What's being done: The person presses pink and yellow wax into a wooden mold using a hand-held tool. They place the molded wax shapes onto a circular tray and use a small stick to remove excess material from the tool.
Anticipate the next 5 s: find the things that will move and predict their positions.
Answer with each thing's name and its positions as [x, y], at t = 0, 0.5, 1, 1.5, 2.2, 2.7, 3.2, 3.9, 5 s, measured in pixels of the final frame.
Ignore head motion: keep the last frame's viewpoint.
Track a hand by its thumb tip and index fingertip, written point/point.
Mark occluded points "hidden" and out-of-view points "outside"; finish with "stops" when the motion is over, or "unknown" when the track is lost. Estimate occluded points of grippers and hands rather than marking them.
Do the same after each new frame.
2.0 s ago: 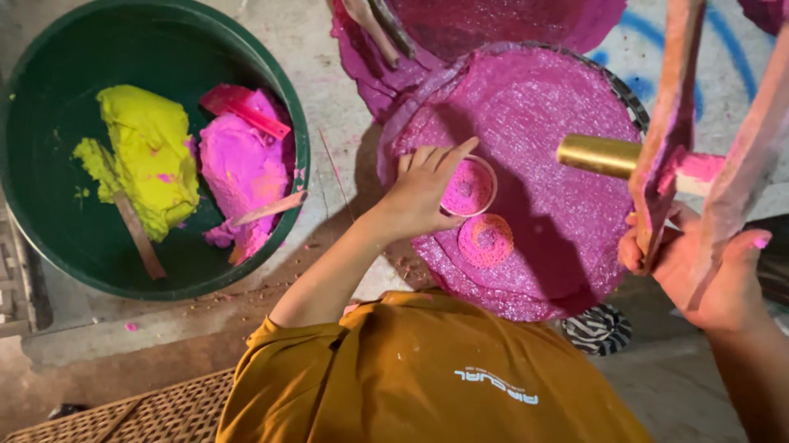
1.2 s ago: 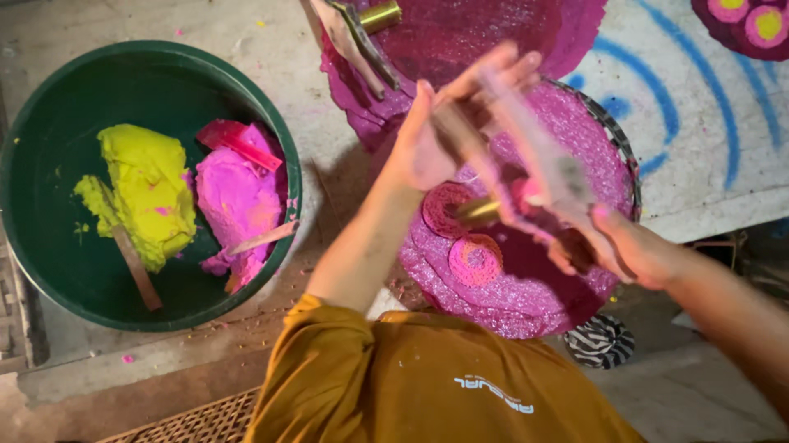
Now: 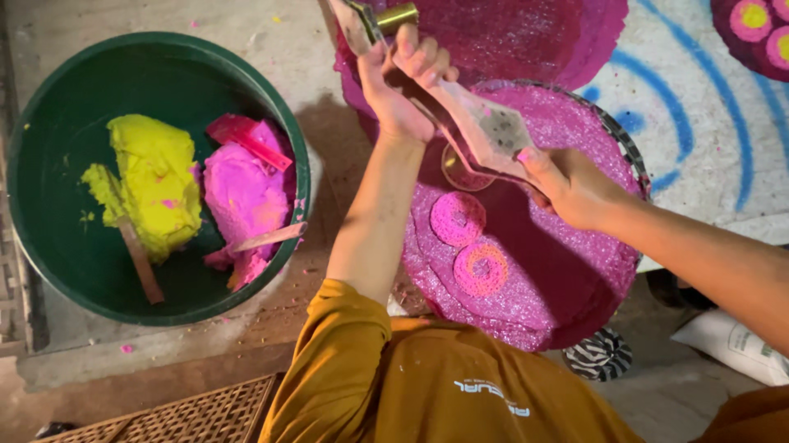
wooden press with brass nozzle, pink-stained: [478, 133] [617, 129] [720, 208] [698, 213] [582, 192] [468, 168] [473, 161] [496, 153] [674, 226]
thin pale ring mold: [469, 166] [471, 153] [512, 123] [471, 127] [446, 193] [443, 212] [443, 212] [443, 212] [484, 147]
left hand: [378, 47]/[404, 58] [486, 156]/[459, 97] [510, 144]/[492, 72] [398, 154]/[402, 141] [450, 225]/[452, 185] [367, 100]/[386, 112] [382, 104]/[395, 121] [405, 109]/[428, 101] [487, 174]/[464, 84]
right hand: [528, 153]/[542, 195] [688, 173]/[620, 193] [773, 277]/[661, 258] [742, 279]/[640, 257] [647, 241]/[569, 234] [518, 173]/[534, 215] [516, 172]/[521, 184] [553, 168]/[552, 199] [695, 286]/[630, 290]

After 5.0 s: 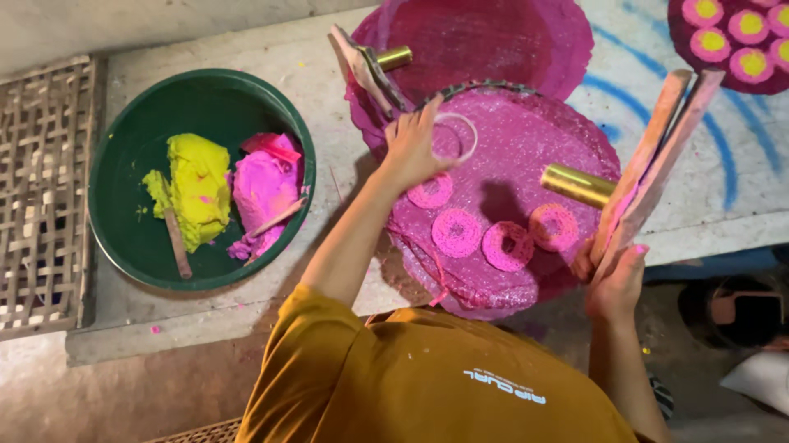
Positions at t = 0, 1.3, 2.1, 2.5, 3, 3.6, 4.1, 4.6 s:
wooden press with brass nozzle, pink-stained: [626, 197] [334, 369] [152, 248] [167, 245] [163, 231] [184, 242] [156, 234] [154, 209]
thin wooden stick with pink residue: [275, 219] [275, 219] [272, 244] [285, 241] [303, 237] [273, 205] [235, 215] [245, 255]
left hand: [462, 166]/[435, 92] [312, 385]/[318, 352] [180, 254]/[146, 239] [199, 235]/[162, 224] [194, 234]/[159, 222] [210, 250]/[162, 211] [185, 250]/[147, 226] [182, 218]/[126, 196]
right hand: [650, 248]/[599, 262] [424, 397]/[446, 350] [297, 230]/[292, 225] [276, 206]/[287, 202] [330, 232]/[296, 243] [300, 192]/[280, 185] [256, 228]/[236, 219] [280, 260]/[250, 244]

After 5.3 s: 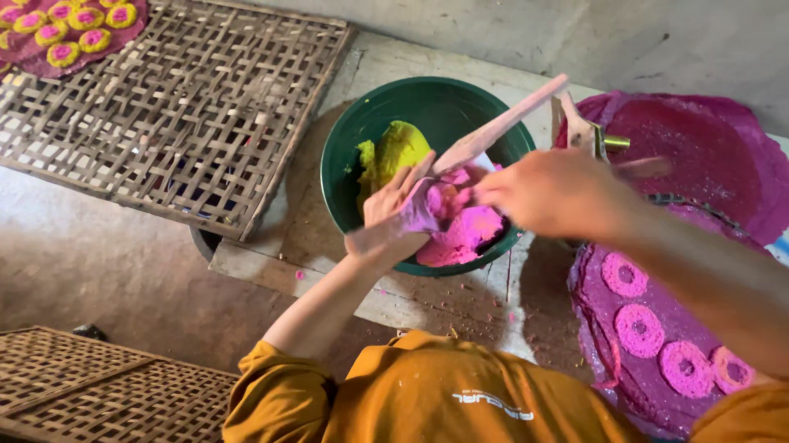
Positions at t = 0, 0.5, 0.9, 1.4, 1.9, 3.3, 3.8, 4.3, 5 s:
wooden press with brass nozzle, pink-stained: [432, 191] [405, 210] [391, 193] [425, 209] [371, 171] [535, 214] [626, 373] [686, 328] outside
round tray with magenta mesh and dark rim: [688, 314] [688, 314] [688, 314] [688, 314] [688, 314] [688, 314] [688, 314] [688, 314] [671, 320]
thin wooden stick with pink residue: [542, 182] [538, 216] [547, 214] [552, 220] [454, 241] hidden [463, 227] stops
left hand: [440, 209]/[431, 157] [412, 216]/[419, 196] [402, 192]/[412, 182] [433, 233]/[428, 186] [404, 184]/[395, 163] [491, 278]/[508, 263] [602, 392]/[608, 367] [617, 311]/[644, 296] [550, 297]/[562, 257]
right hand: [487, 207]/[478, 200] [519, 236]/[504, 214] [536, 235]/[525, 217] [487, 239]/[478, 225] [474, 256]/[470, 268] [612, 218]/[612, 142] [688, 428]/[733, 411] [707, 423]/[671, 358] outside/[740, 334]

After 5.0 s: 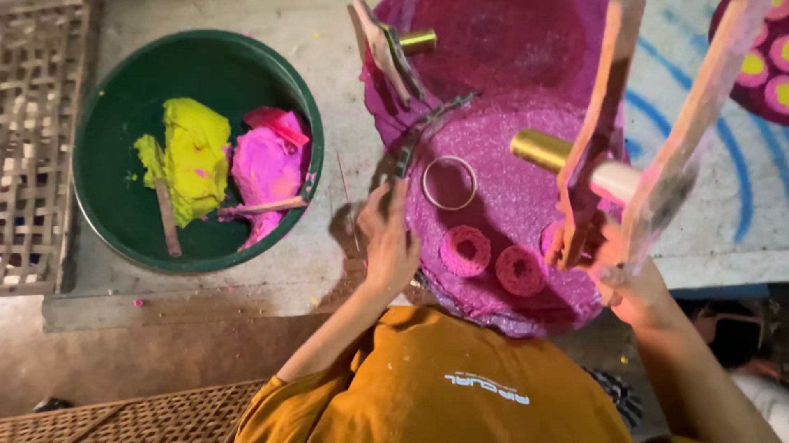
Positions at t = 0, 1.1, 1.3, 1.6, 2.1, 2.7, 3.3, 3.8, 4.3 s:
wooden press with brass nozzle, pink-stained: [610, 182] [480, 180] [465, 181] [478, 176] [464, 177] [618, 203] [567, 192] [489, 126] [491, 118]
thin pale ring mold: [450, 183] [450, 183] [450, 183] [450, 183] [450, 183] [451, 196] [472, 154] stops
left hand: [409, 233]/[402, 190] [383, 105]/[405, 94] [365, 110]/[388, 103] [394, 109]/[409, 103] [381, 102]/[397, 103] [451, 234]/[454, 152] [466, 107]/[501, 75] [377, 47]/[410, 64] [395, 33]/[423, 58]
right hand: [601, 275]/[564, 208] [554, 193]/[521, 216] [524, 199]/[526, 258] [531, 193]/[544, 241] [517, 201]/[530, 248] [687, 254]/[597, 253] [636, 221]/[569, 242] [530, 137]/[550, 188] [528, 131]/[533, 146]

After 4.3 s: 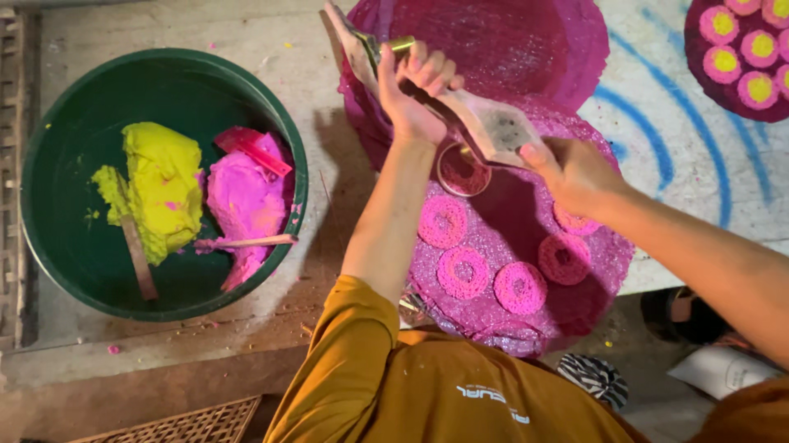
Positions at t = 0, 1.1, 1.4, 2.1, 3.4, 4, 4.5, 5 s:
wooden press with brass nozzle, pink-stained: [487, 133] [650, 204] [686, 219] [455, 435] [145, 286] [90, 242] [111, 262] [111, 258]
thin pale ring mold: [464, 170] [466, 170] [505, 189] [511, 226] stops
thin wooden stick with pink residue: [250, 242] [250, 242] [250, 242] [250, 242] [250, 242] [285, 233] [323, 167] [333, 219]
left hand: [382, 46]/[413, 71] [468, 197]/[455, 131] [503, 221]/[493, 148] outside/[462, 396] [192, 343]/[206, 317] [137, 272]/[109, 243] [153, 261]/[106, 246] [150, 255]/[105, 238]
right hand: [525, 147]/[528, 158] [683, 253]/[606, 246] [708, 276]/[625, 257] outside/[509, 374] [201, 306]/[166, 341] [260, 244]/[245, 215] [308, 190]/[313, 187] [312, 232]/[295, 234]

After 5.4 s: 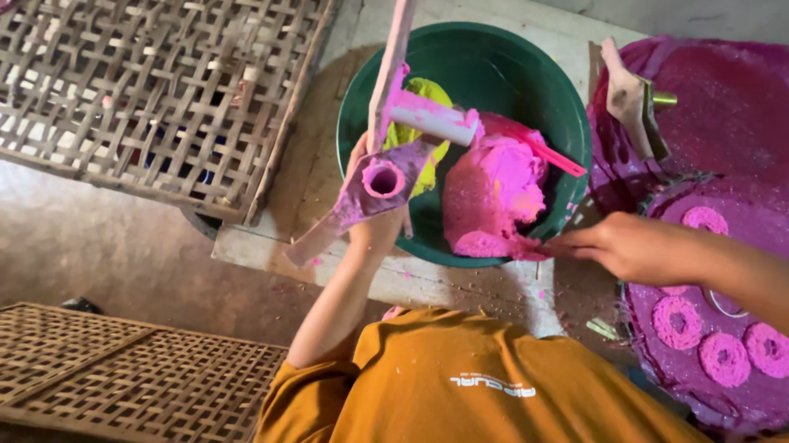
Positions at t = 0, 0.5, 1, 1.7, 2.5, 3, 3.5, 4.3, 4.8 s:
wooden press with brass nozzle, pink-stained: [385, 154] [451, 177] [435, 172] [447, 168] [428, 152] [406, 134] [414, 116] [400, 135] [424, 139]
thin wooden stick with pink residue: [561, 250] [589, 163] [587, 188] [556, 209] [571, 152] [564, 188] [499, 193] [557, 101] [496, 216]
left hand: [415, 167]/[383, 132] [467, 204]/[458, 154] [448, 196]/[445, 156] [450, 185]/[448, 132] [439, 176]/[425, 110] [431, 149]/[416, 106] [434, 133]/[409, 94] [388, 192]/[403, 159] [424, 196]/[435, 164]
right hand: [587, 257]/[556, 248] [554, 184]/[535, 169] [557, 216]/[543, 194] [520, 213]/[508, 184] [674, 204]/[629, 174] [595, 228]/[578, 193] [513, 223]/[501, 191] [598, 132]/[582, 98] [536, 225]/[524, 183]

